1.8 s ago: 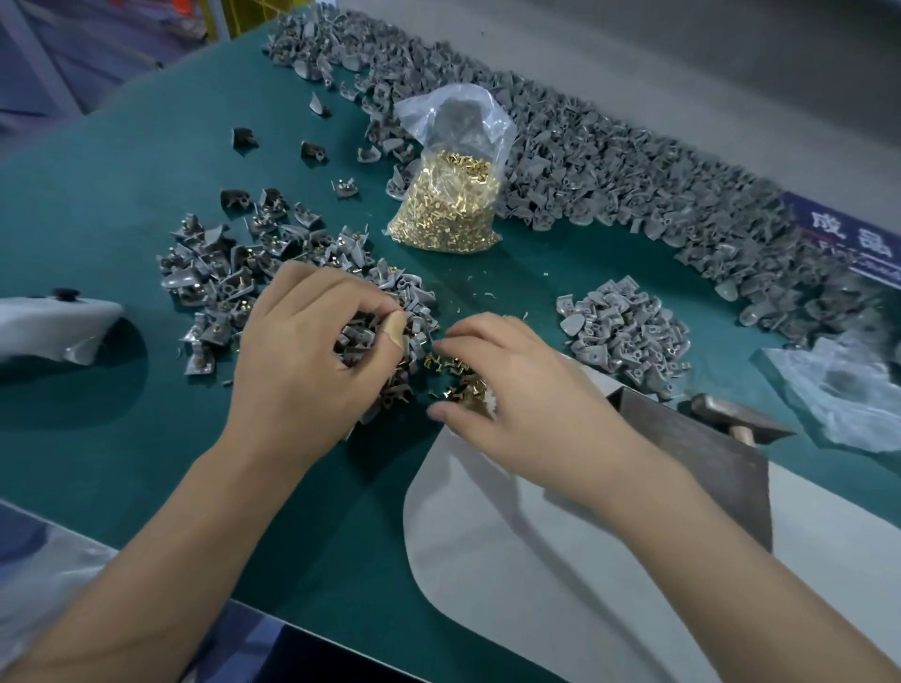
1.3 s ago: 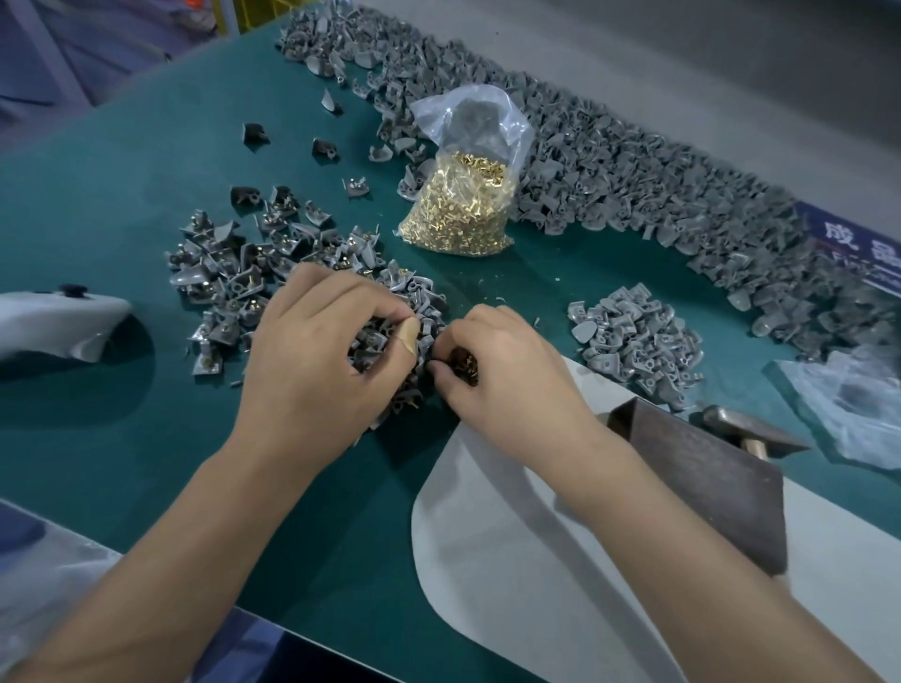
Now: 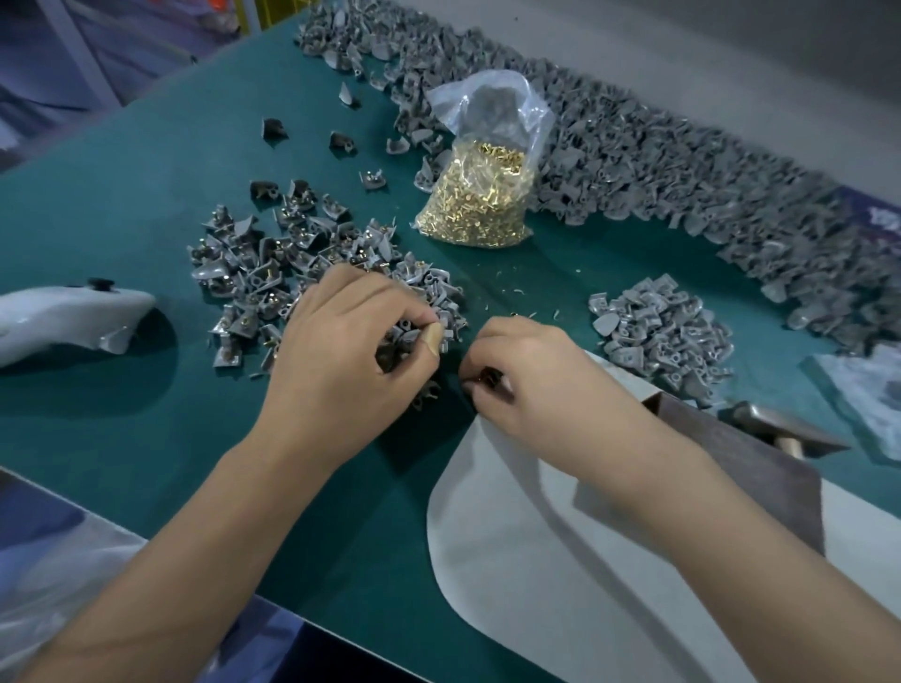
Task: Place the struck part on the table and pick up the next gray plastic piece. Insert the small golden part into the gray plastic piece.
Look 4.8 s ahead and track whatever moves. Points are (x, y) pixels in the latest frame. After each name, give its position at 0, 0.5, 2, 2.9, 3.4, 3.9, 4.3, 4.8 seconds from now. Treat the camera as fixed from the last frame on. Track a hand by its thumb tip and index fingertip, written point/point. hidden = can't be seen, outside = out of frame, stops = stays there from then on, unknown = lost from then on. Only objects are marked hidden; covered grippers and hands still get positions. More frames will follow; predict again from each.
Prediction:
bunch of small golden rivets: (539, 403) (520, 399) (527, 415) (581, 417) stops
gray plastic piece: hidden hidden hidden hidden hidden (656, 337) (760, 360) (777, 379)
small golden rivet: hidden hidden hidden hidden (773, 371) (768, 390) (797, 374) (784, 379)
left hand: (428, 323)/(422, 325) (430, 326)/(425, 328) (451, 348)/(447, 355) (525, 329)/(521, 326) (664, 366)/(656, 330) (662, 346)/(661, 321) (743, 371)/(772, 338) (760, 386)/(798, 369)
right hand: (474, 381)/(467, 385) (511, 399)/(497, 403) (537, 417)/(511, 380) (565, 356)/(565, 356) (769, 385)/(782, 372) (759, 402)/(771, 383) (809, 381)/(804, 375) (788, 384)/(789, 379)

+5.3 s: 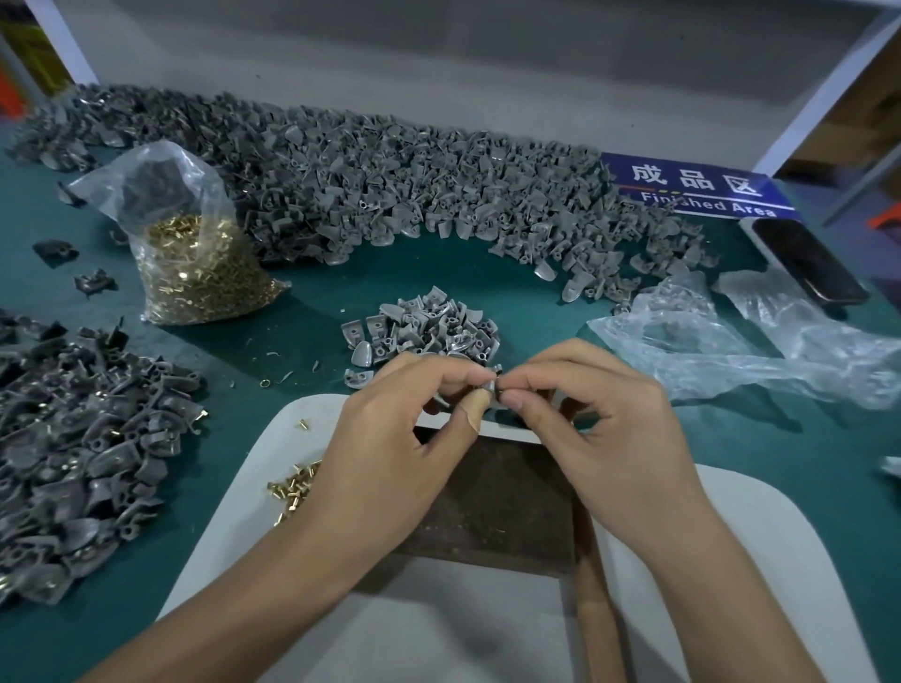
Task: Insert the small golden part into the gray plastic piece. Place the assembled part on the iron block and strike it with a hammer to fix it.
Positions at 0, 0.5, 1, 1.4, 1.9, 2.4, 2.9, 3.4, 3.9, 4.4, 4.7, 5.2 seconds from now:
wooden-handled hammer: (588, 556) (588, 556) (588, 556) (588, 556) (588, 556) (617, 495) (577, 531) (525, 519) (502, 531) (516, 527) (553, 521) (556, 532)
gray plastic piece: (493, 390) (494, 397) (484, 385) (487, 377) (499, 416) (487, 451) (485, 453) (485, 452) (480, 451) (487, 452) stops
small golden rivet: hidden hidden hidden (489, 375) (497, 413) (484, 449) stops
left hand: (483, 394)/(493, 373) (486, 398)/(492, 379) (471, 390)/(477, 376) (478, 383)/(485, 368) (486, 412)/(489, 404) (473, 451)/(475, 446) (470, 447)/(472, 443) (465, 446)/(475, 439) (468, 440)/(471, 441) stops
right hand: (510, 392)/(496, 387) (508, 392)/(504, 399) (495, 392)/(491, 392) (499, 385)/(494, 381) (592, 398)/(601, 424) (625, 503)/(617, 496) (595, 498)/(577, 450) (573, 489)/(554, 399) (566, 505)/(541, 415) (568, 495)/(551, 406) (582, 487)/(569, 381) (573, 488)/(559, 395)

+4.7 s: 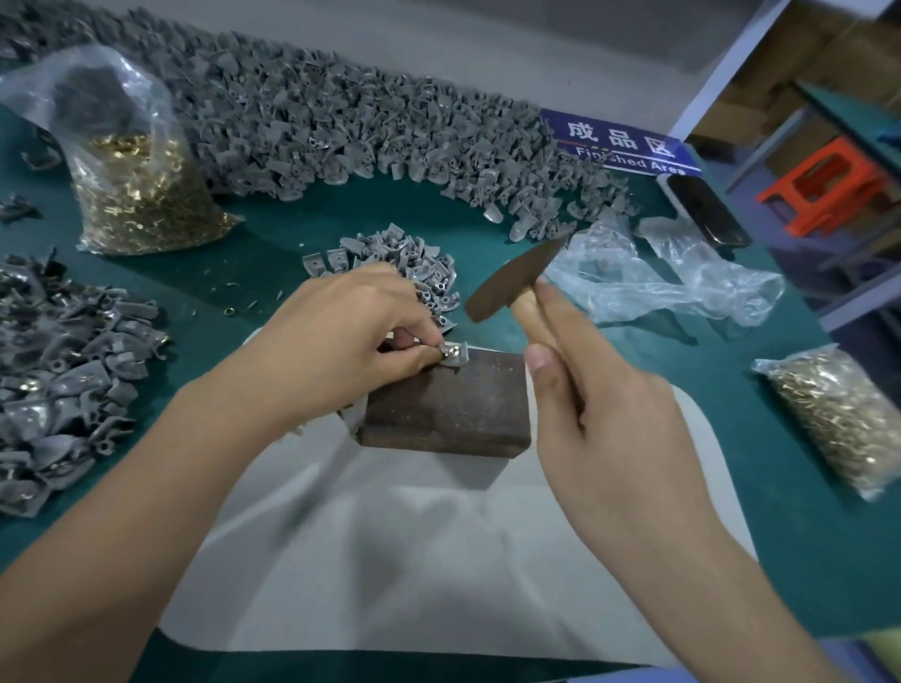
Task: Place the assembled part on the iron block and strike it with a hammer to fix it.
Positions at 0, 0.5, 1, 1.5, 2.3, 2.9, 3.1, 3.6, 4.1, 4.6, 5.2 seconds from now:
wooden-handled hammer: (535, 321) (533, 332) (543, 326) (550, 323) (545, 316) (557, 320) (567, 305) (543, 327) (541, 329) (569, 314) (576, 328)
right hand: (542, 353)/(530, 274) (534, 357)/(521, 286) (538, 351)/(557, 384) (542, 350)/(552, 372) (548, 343)/(564, 373) (551, 345)/(566, 372) (561, 335)/(562, 353) (538, 355)/(547, 378) (535, 361)/(546, 384) (558, 342)/(571, 374) (566, 344)/(569, 374)

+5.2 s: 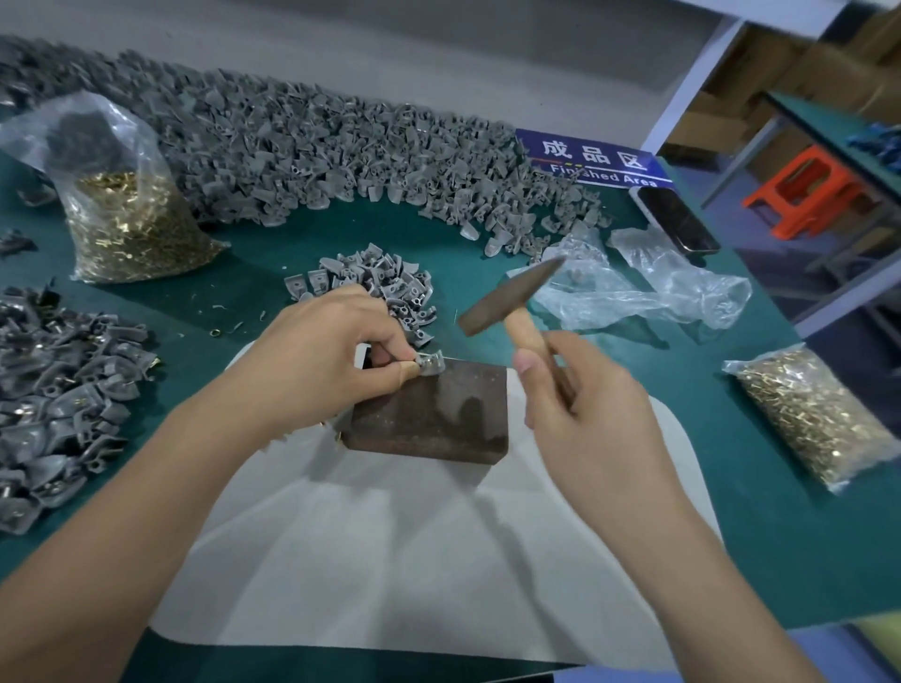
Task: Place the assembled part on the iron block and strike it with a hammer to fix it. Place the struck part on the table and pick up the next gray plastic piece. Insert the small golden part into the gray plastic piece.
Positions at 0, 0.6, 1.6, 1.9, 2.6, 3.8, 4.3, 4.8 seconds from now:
wooden-handled hammer: (528, 338) (550, 502) (511, 450) stops
gray plastic piece: (431, 363) (392, 344) hidden hidden hidden hidden hidden hidden
gray plastic piece: hidden hidden hidden hidden (276, 285) (391, 294) (402, 302) (400, 309)
small golden rivet: hidden hidden hidden hidden hidden (433, 291) (421, 294) (406, 306)
left hand: (417, 370)/(407, 373) (376, 352)/(377, 352) outside (124, 353)/(117, 353) (272, 272)/(267, 291) (376, 301)/(386, 273) (386, 309)/(389, 288) (394, 312)/(396, 299)
right hand: (524, 353)/(529, 382) (538, 371)/(535, 398) (174, 291)/(196, 330) (313, 296)/(321, 326) (337, 427)/(332, 414) (437, 301)/(432, 283) (429, 301)/(425, 284) (415, 316)/(412, 303)

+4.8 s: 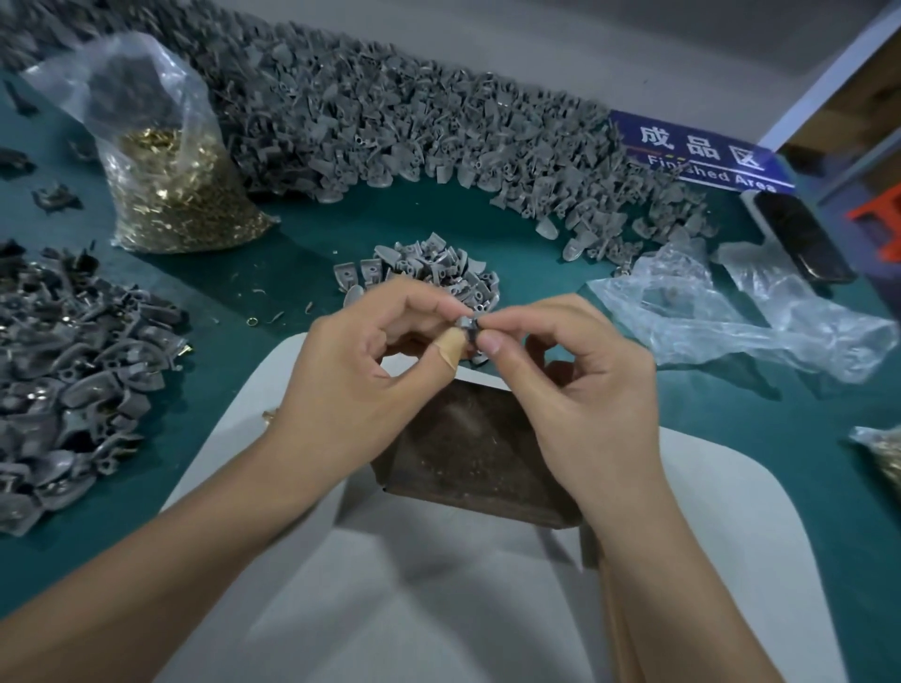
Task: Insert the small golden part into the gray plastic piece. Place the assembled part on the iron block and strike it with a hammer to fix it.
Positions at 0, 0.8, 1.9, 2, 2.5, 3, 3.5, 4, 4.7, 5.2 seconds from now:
wooden-handled hammer: (612, 599) (612, 599) (612, 599) (612, 599) (612, 599) (620, 545) (640, 367) (601, 478) (597, 399) (590, 394)
gray plastic piece: (467, 328) (476, 341) (482, 337) (484, 338) (490, 333) (492, 401) stops
small golden rivet: (476, 325) hidden (485, 332) (486, 332) (493, 328) (491, 398) stops
left hand: (460, 331)/(465, 315) (462, 348)/(471, 335) (475, 344)/(478, 332) (476, 346)/(479, 333) (483, 347)/(485, 322) (477, 395)/(482, 394) (472, 396)/(477, 393) (472, 402)/(474, 399) (474, 392)/(473, 389) (472, 388)/(470, 386)
right hand: (484, 338)/(485, 323) (492, 348)/(481, 330) (495, 347)/(490, 344) (495, 348)/(491, 342) (504, 336)/(499, 325) (594, 428)/(628, 475) (627, 364)/(642, 353) (586, 419)/(554, 451) (610, 395)/(609, 447) (597, 399)/(600, 428)

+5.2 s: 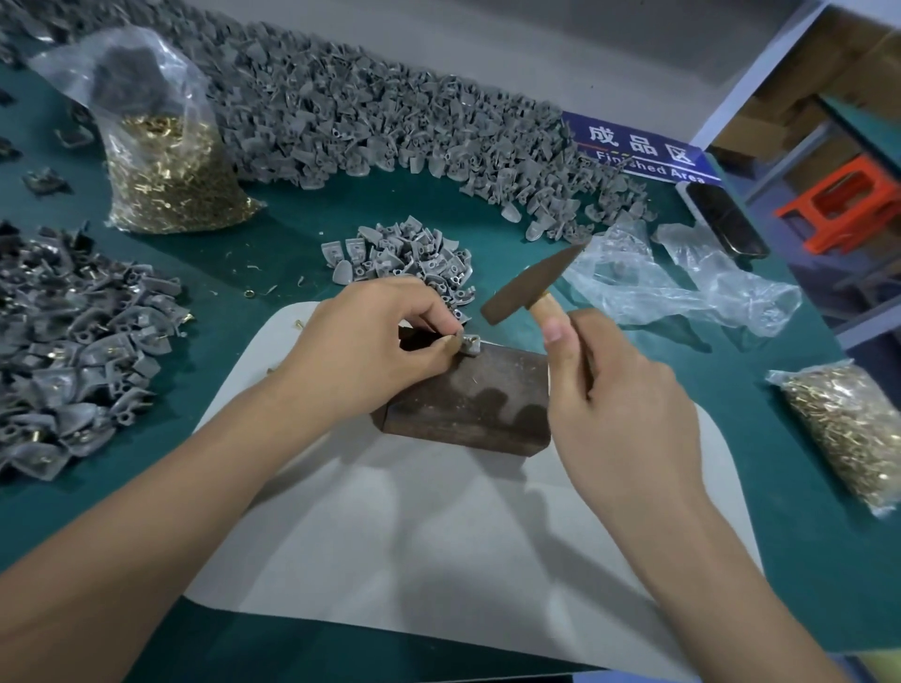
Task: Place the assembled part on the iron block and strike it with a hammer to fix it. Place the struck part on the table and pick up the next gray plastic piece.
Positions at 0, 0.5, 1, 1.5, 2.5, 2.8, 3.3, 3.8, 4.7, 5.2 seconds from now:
wooden-handled hammer: (550, 318) (540, 324) (527, 327) (527, 333) (530, 326) (528, 336) (580, 331) (377, 323) stops
gray plastic piece: (470, 345) (467, 345) (466, 345) (467, 347) (466, 348) (465, 346) (469, 345) (476, 338) (12, 350) hidden
left hand: (454, 339)/(452, 337) (449, 341)/(452, 340) (449, 341)/(448, 342) (452, 344)/(452, 344) (451, 343)/(453, 339) (448, 341)/(451, 340) (460, 343)/(456, 331) (461, 333)/(463, 323) outside (4, 352)/outside
right hand: (557, 327)/(561, 359) (558, 331)/(562, 354) (547, 332)/(553, 357) (549, 339)/(552, 354) (550, 327)/(560, 351) (541, 333)/(556, 363) (577, 329)/(570, 362) (557, 348)/(553, 347) (23, 344)/(25, 337) (99, 347)/(86, 356)

